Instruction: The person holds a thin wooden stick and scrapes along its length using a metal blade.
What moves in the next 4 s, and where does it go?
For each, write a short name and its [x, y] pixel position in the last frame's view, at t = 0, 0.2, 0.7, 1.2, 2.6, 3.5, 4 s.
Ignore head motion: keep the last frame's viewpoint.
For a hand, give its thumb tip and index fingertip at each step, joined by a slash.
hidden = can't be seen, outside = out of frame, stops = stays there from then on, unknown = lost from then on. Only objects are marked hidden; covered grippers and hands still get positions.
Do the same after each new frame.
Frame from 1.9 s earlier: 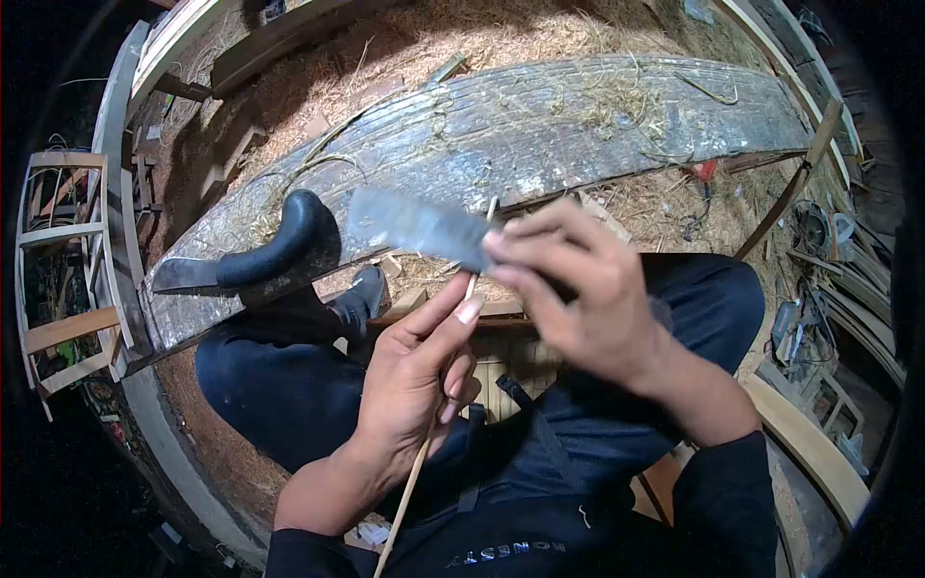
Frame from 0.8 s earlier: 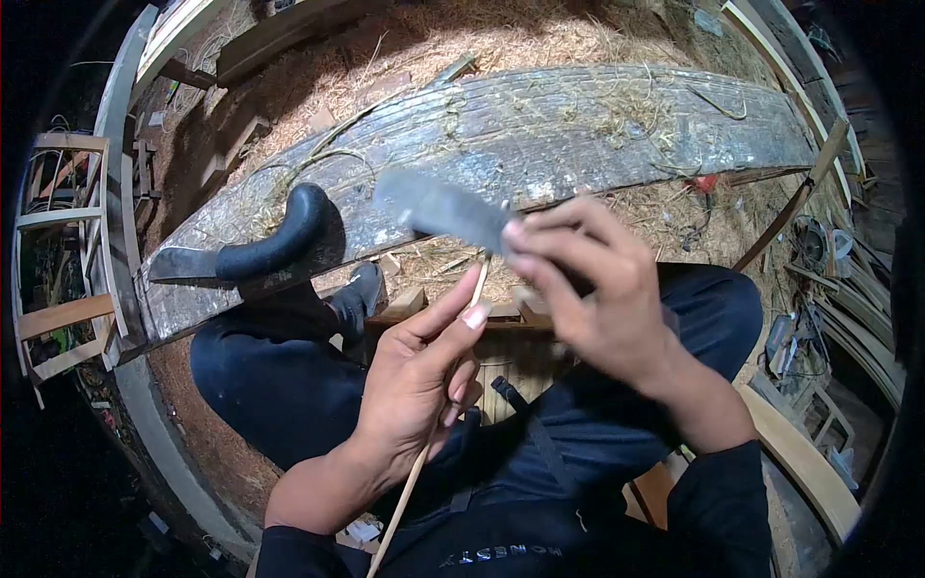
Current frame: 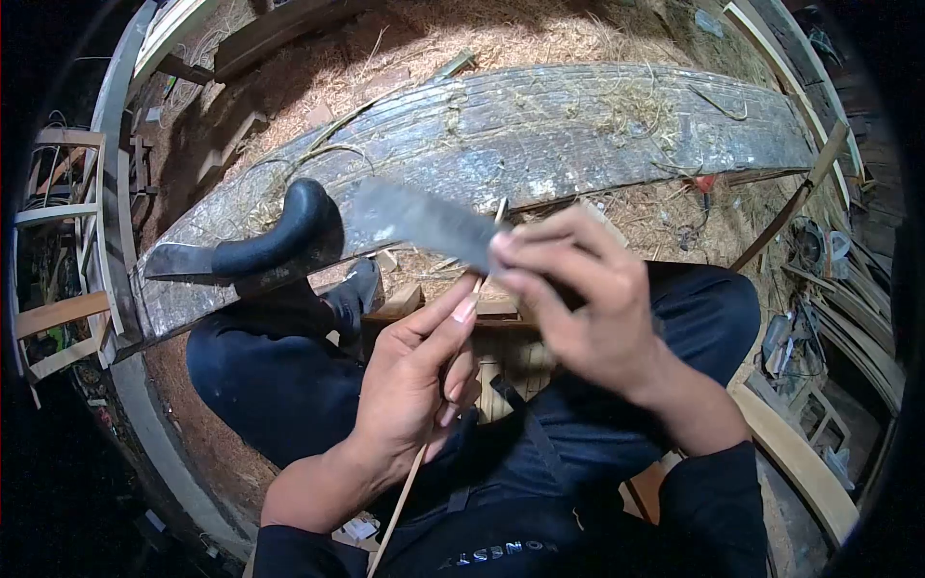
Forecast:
flat rectangular metal blade: [487, 246] [482, 252] [501, 226] [501, 223] [485, 255] [486, 249] [475, 264]
left hand: [468, 307]/[477, 277] [466, 304]/[478, 276] [468, 306]/[480, 275] [461, 305]/[478, 272] [460, 297]/[496, 289] [449, 293]/[501, 306] [446, 293]/[490, 324]
right hand: [510, 285]/[505, 255] [513, 288]/[503, 254] [526, 263]/[515, 232] [527, 258]/[521, 225] [516, 287]/[506, 260] [525, 278]/[513, 249] [510, 296]/[498, 271]

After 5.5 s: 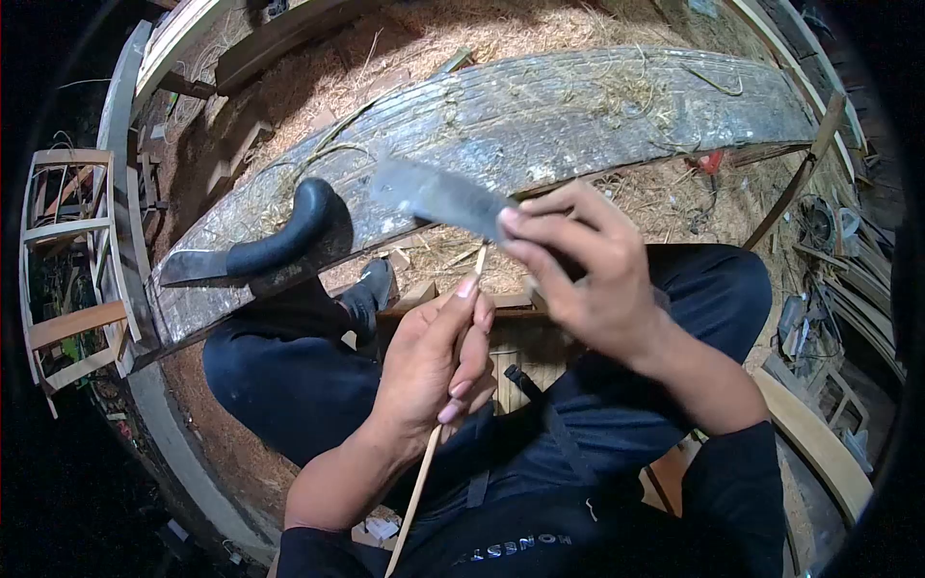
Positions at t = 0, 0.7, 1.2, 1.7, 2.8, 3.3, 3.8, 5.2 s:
thin wooden stick: [447, 396] [444, 393] [438, 407] [463, 439] [469, 372] [464, 359] [465, 376] [441, 380]
flat rectangular metal blade: [497, 218] [495, 213] [601, 154] [605, 203] [622, 165] [600, 157] [526, 198] [499, 237]
left hand: [458, 275]/[486, 320] [458, 280]/[476, 321] [452, 276]/[495, 323] [513, 325]/[541, 354] [508, 284]/[531, 290] [474, 283]/[513, 271] [484, 282]/[490, 247] [454, 308]/[475, 278]
right hand: [515, 249]/[515, 221] [512, 245]/[511, 213] [599, 152]/[567, 158] [558, 189]/[547, 217] [578, 145]/[553, 154] [616, 87]/[548, 107] [549, 228]/[548, 206] [516, 263]/[528, 252]

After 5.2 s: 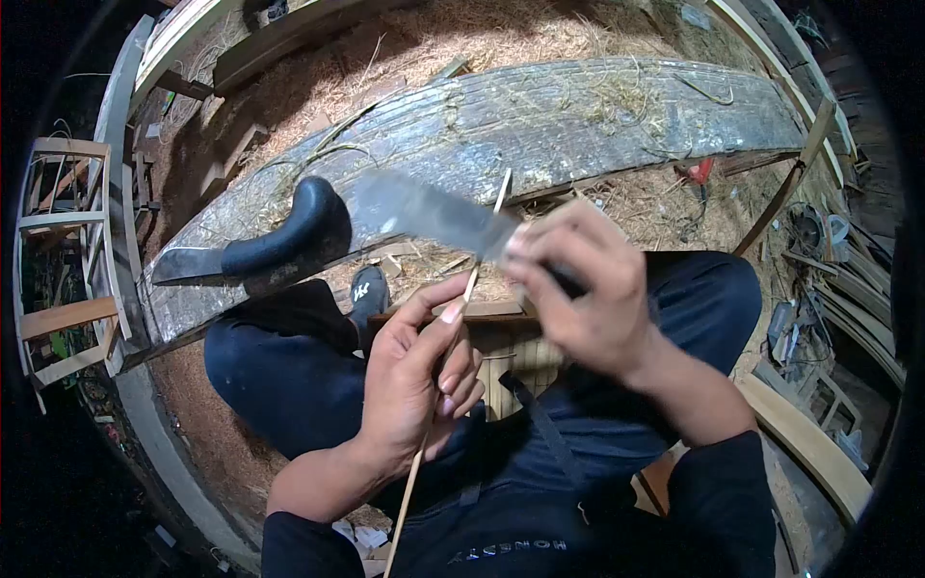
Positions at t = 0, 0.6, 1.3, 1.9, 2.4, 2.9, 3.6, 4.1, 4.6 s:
thin wooden stick: [439, 379] [432, 394] [431, 392] [433, 391] [437, 392] [442, 387] [440, 385] [432, 380] [446, 360]
flat rectangular metal blade: [499, 237] [493, 240] [494, 232] [480, 262] [494, 251] [492, 252] [479, 278] [553, 185] [629, 169]
left hand: [453, 306]/[473, 278] [444, 322]/[466, 296] [446, 319]/[466, 291] [456, 317]/[474, 290] [450, 309]/[474, 290] [459, 317]/[487, 300] [459, 317]/[481, 303] [454, 313]/[480, 292] [500, 271]/[502, 237]
right hand: [515, 262]/[527, 252] [512, 270]/[522, 259] [506, 259]/[518, 252] [504, 292]/[511, 279] [511, 277]/[522, 262] [512, 277]/[521, 265] [500, 304]/[512, 293] [560, 203]/[569, 178] [601, 122]/[552, 138]

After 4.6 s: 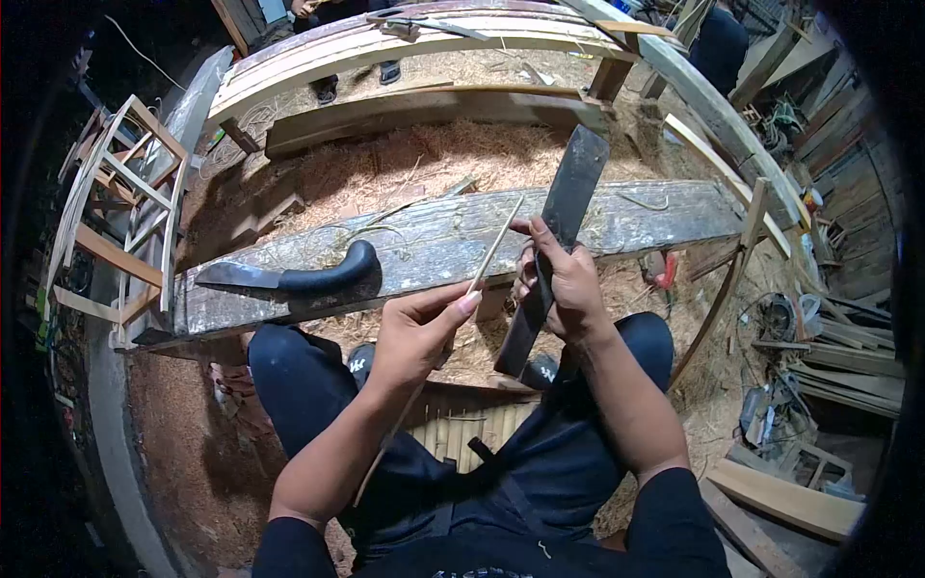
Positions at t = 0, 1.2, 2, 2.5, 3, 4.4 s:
thin wooden stick: [437, 354] [446, 359] [434, 343] [432, 351] [419, 377] [420, 390]
flat rectangular metal blade: [552, 249] [564, 246] [556, 248] [556, 247] [536, 263] [463, 316]
left hand: [475, 297]/[479, 286] [489, 320]/[491, 323] [452, 299]/[474, 310] [447, 295]/[471, 304] [446, 306]/[454, 283] [445, 332]/[454, 314]
right hand: [534, 222]/[511, 233] [548, 219]/[530, 226] [571, 203]/[536, 200] [564, 219]/[542, 221] [557, 242]/[529, 249] [486, 344]/[475, 312]

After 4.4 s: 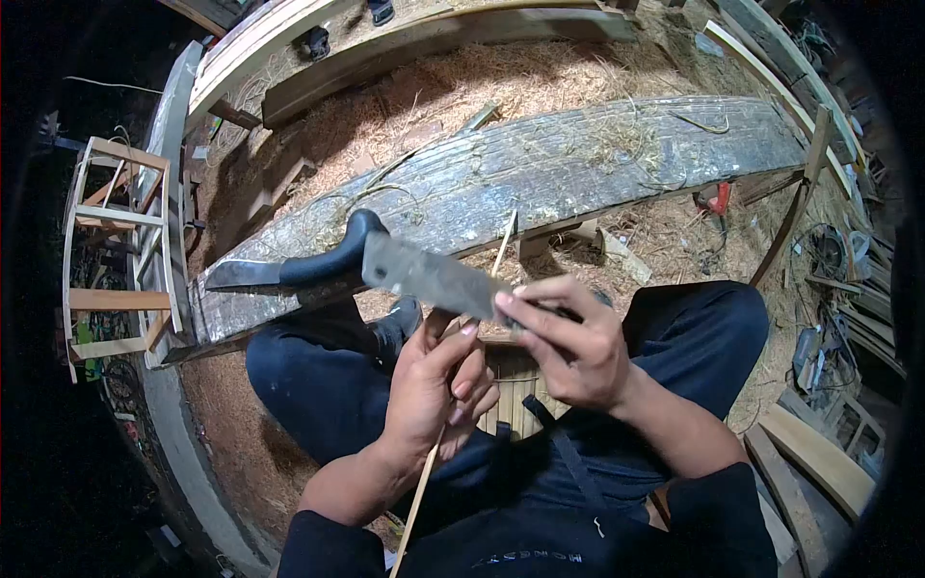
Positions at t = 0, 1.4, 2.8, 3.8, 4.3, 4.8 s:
thin wooden stick: [448, 397] [436, 412] [436, 391] [435, 372] [329, 336] [268, 183]
flat rectangular metal blade: [493, 299] [513, 253] [487, 273] [579, 248] [585, 258] [617, 249]
left hand: [472, 323]/[483, 292] [458, 334]/[473, 302] [452, 334]/[470, 303] [456, 288]/[472, 263] [420, 285]/[454, 241] [412, 164]/[441, 190]
right hand: [526, 330]/[507, 296] [529, 291]/[519, 249] [517, 308]/[502, 268] [594, 261]/[573, 232] [601, 258]/[577, 248] [632, 236]/[606, 235]

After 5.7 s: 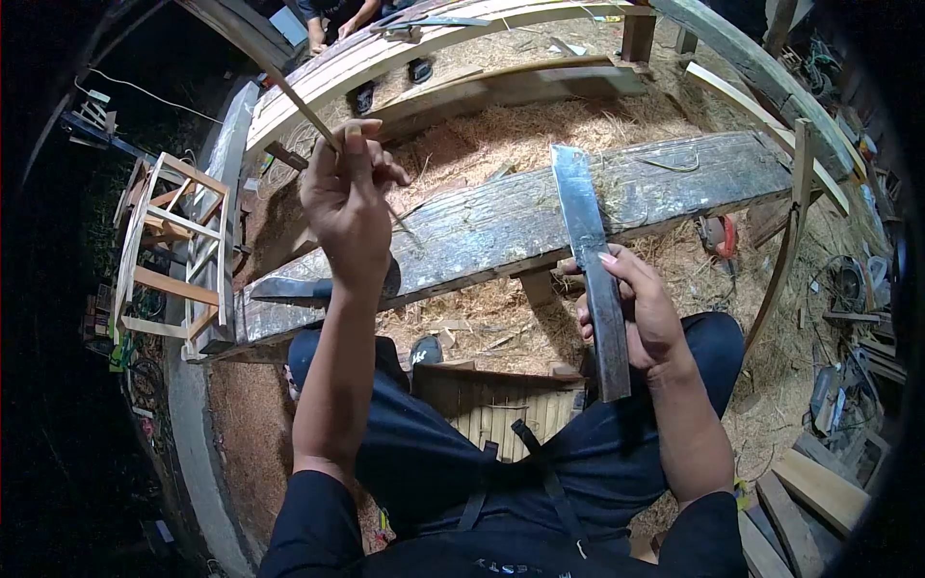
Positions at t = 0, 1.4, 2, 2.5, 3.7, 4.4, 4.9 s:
thin wooden stick: [325, 134] [296, 228] [317, 261] [350, 290] [368, 290] [367, 287] [360, 284]
flat rectangular metal blade: [596, 267] [556, 271] [468, 273] [439, 298] [462, 278] [504, 277] [473, 281]
left hand: [359, 133]/[383, 129] [170, 233]/[183, 153] [170, 283]/[173, 208] [174, 342]/[192, 293] [182, 350]/[253, 358] [177, 333]/[246, 351] [183, 335]/[247, 337]
right hand: [610, 253]/[589, 255] [566, 287]/[559, 235] [486, 340]/[487, 290] [482, 354]/[480, 306] [480, 343]/[480, 299] [506, 316]/[517, 280] [483, 339]/[487, 294]

